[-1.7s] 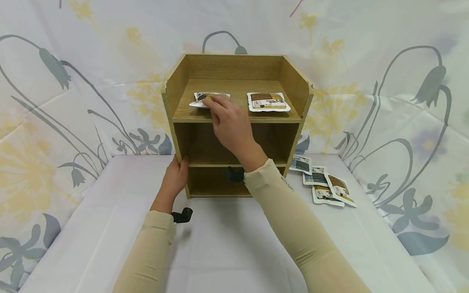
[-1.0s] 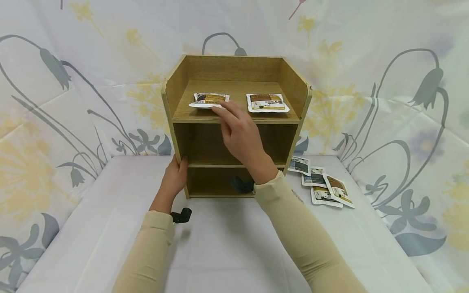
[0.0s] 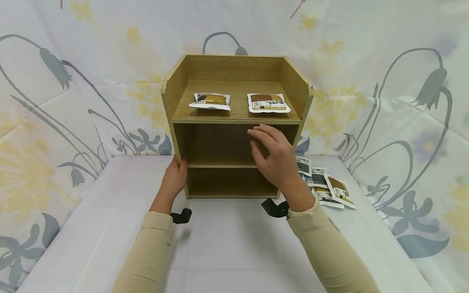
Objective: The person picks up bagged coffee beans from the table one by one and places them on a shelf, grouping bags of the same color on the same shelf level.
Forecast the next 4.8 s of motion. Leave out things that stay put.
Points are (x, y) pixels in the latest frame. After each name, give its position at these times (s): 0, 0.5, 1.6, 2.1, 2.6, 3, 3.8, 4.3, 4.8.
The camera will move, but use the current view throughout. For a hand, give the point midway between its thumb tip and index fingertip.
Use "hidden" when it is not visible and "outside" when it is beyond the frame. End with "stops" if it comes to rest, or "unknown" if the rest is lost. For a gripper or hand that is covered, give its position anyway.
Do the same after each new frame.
right hand: (253, 137) (272, 147) (295, 166) (304, 172) (313, 179) (320, 184) (331, 194) (334, 194) (335, 193)

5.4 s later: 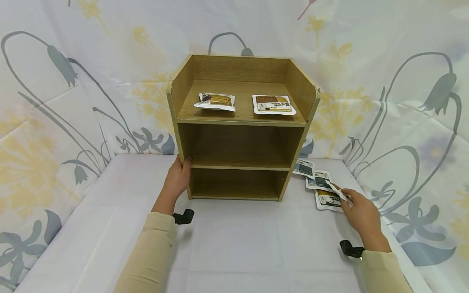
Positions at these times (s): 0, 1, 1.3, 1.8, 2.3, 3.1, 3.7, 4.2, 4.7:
white coffee bag with brown and yellow label: (338, 191) (332, 191) (327, 189) (318, 186) (304, 183) (281, 171) (267, 162) (253, 159) (242, 159)
right hand: (345, 195) (346, 183) (341, 181) (333, 179) (321, 177) (298, 166) (283, 157) (267, 155) (255, 154)

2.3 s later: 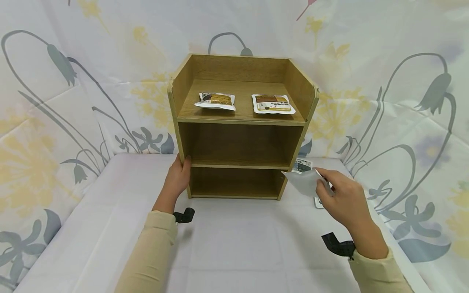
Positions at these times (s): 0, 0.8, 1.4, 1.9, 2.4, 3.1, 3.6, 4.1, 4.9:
white coffee bag with brown and yellow label: (303, 181) (281, 169) (268, 160) (254, 157) (243, 157) (228, 159) (223, 160) (222, 155) (218, 149)
right hand: (320, 175) (297, 164) (283, 156) (267, 154) (255, 153) (236, 160) (226, 164) (221, 163) (214, 156)

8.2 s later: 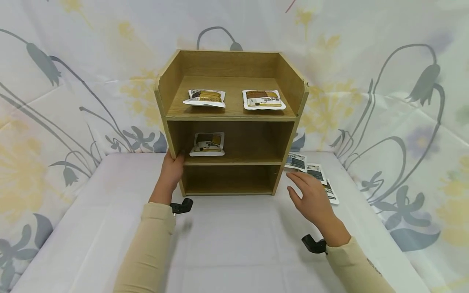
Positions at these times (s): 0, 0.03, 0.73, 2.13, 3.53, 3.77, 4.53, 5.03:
white coffee bag with brown and yellow label: (330, 192) (330, 192) (330, 192) (317, 191) (311, 188) (309, 186) (305, 181) (300, 179)
right hand: (289, 180) (291, 181) (307, 186) (317, 193) (315, 189) (315, 187) (312, 181) (309, 179)

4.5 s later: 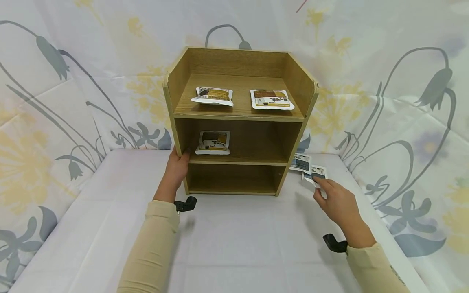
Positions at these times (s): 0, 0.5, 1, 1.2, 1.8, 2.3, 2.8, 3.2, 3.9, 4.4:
white coffee bag with brown and yellow label: (317, 183) (315, 180) (311, 178) (308, 177) (296, 175) (288, 167) (279, 162) (274, 160) (268, 159) (265, 157)
right hand: (317, 183) (314, 181) (312, 179) (311, 178) (306, 174) (298, 167) (288, 163) (281, 161) (271, 161) (267, 163)

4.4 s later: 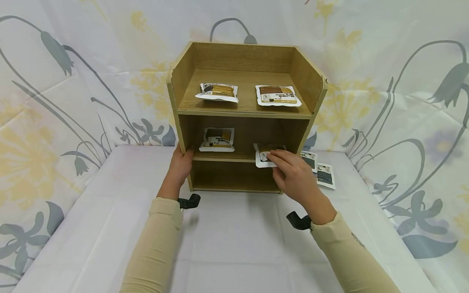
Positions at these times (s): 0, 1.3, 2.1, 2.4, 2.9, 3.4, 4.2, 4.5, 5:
white coffee bag with brown and yellow label: (270, 155) (268, 144) stops
right hand: (273, 161) (268, 150) (268, 149) (270, 152) (275, 157) (282, 163) (296, 170) (300, 173) (304, 175)

